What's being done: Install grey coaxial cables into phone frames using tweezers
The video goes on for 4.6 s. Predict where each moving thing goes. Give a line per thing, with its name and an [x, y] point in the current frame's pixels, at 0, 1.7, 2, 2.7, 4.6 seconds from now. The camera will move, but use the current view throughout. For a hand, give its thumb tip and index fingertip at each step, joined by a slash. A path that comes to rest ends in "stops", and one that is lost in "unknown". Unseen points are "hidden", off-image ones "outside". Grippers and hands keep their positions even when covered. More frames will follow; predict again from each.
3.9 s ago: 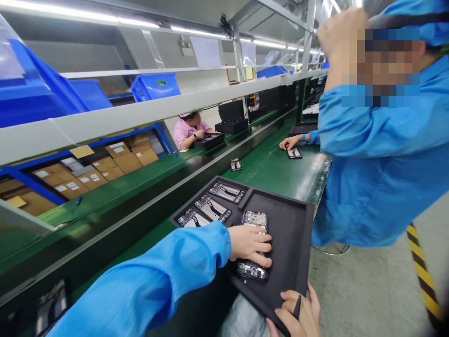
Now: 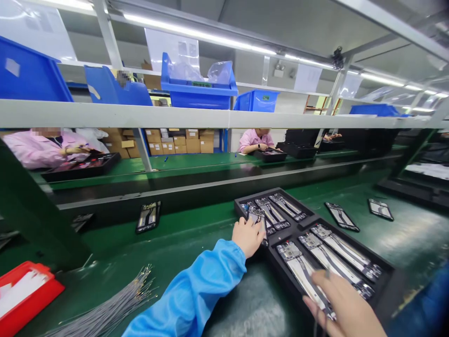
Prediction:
black tweezers: [323, 300] [308, 216] [304, 215] hidden hidden
black and silver phone frame: [257, 223] [303, 205] [303, 205] [314, 208] [314, 208]
black and silver phone frame: [148, 217] [168, 207] [194, 207] [278, 209] [287, 224]
left hand: [266, 232]/[262, 226] [171, 212]/[165, 211] unknown
right hand: [306, 295]/[308, 280] [308, 216]/[303, 211] [304, 213]/[305, 210] [277, 213]/[281, 210] [288, 242]/[289, 238]

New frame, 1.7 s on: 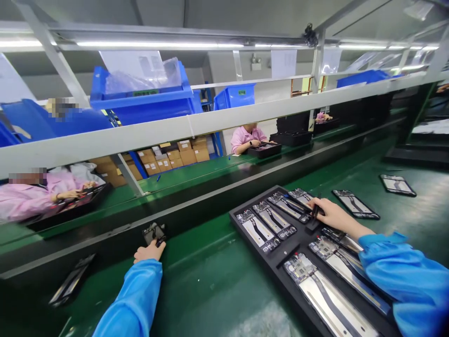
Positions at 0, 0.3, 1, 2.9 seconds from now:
black and silver phone frame: [306, 201] [305, 201] [319, 204] [319, 204]
black and silver phone frame: [154, 237] [180, 233] [273, 219] [290, 232]
right hand: [315, 213]/[308, 208] [309, 211]/[309, 207] [277, 220]/[281, 214] [297, 251]/[297, 246]

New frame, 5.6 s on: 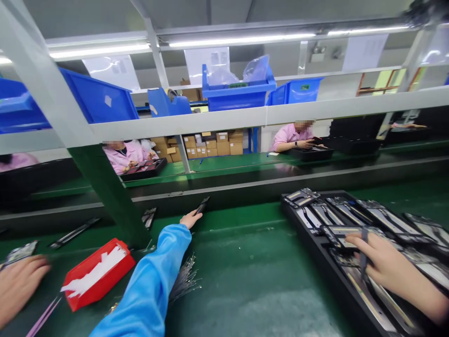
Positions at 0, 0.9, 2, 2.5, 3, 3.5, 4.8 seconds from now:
black tweezers: [363, 251] hidden hidden hidden hidden outside [444, 278]
black and silver phone frame: [201, 206] [385, 295] [392, 304] hidden hidden hidden hidden
black and silver phone frame: hidden [421, 289] hidden [447, 277] outside outside [442, 274]
left hand: [202, 214]/[199, 210] [359, 312]/[361, 267] [365, 320]/[398, 324] outside outside/[442, 331] outside outside
right hand: [362, 252]/[342, 241] outside/[420, 270] unknown

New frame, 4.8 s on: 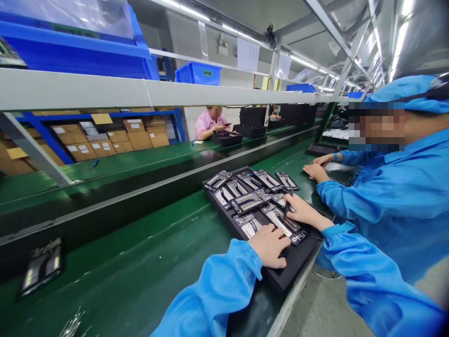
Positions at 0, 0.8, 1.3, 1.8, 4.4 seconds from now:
black tweezers: [287, 206] hidden hidden [171, 302] hidden
black and silver phone frame: [42, 267] [42, 267] [30, 268] [139, 280] [167, 314]
left hand: [287, 263]/[285, 246] [167, 286]/[170, 278] [82, 258]/[73, 257] [147, 300]/[157, 273] outside/[97, 331]

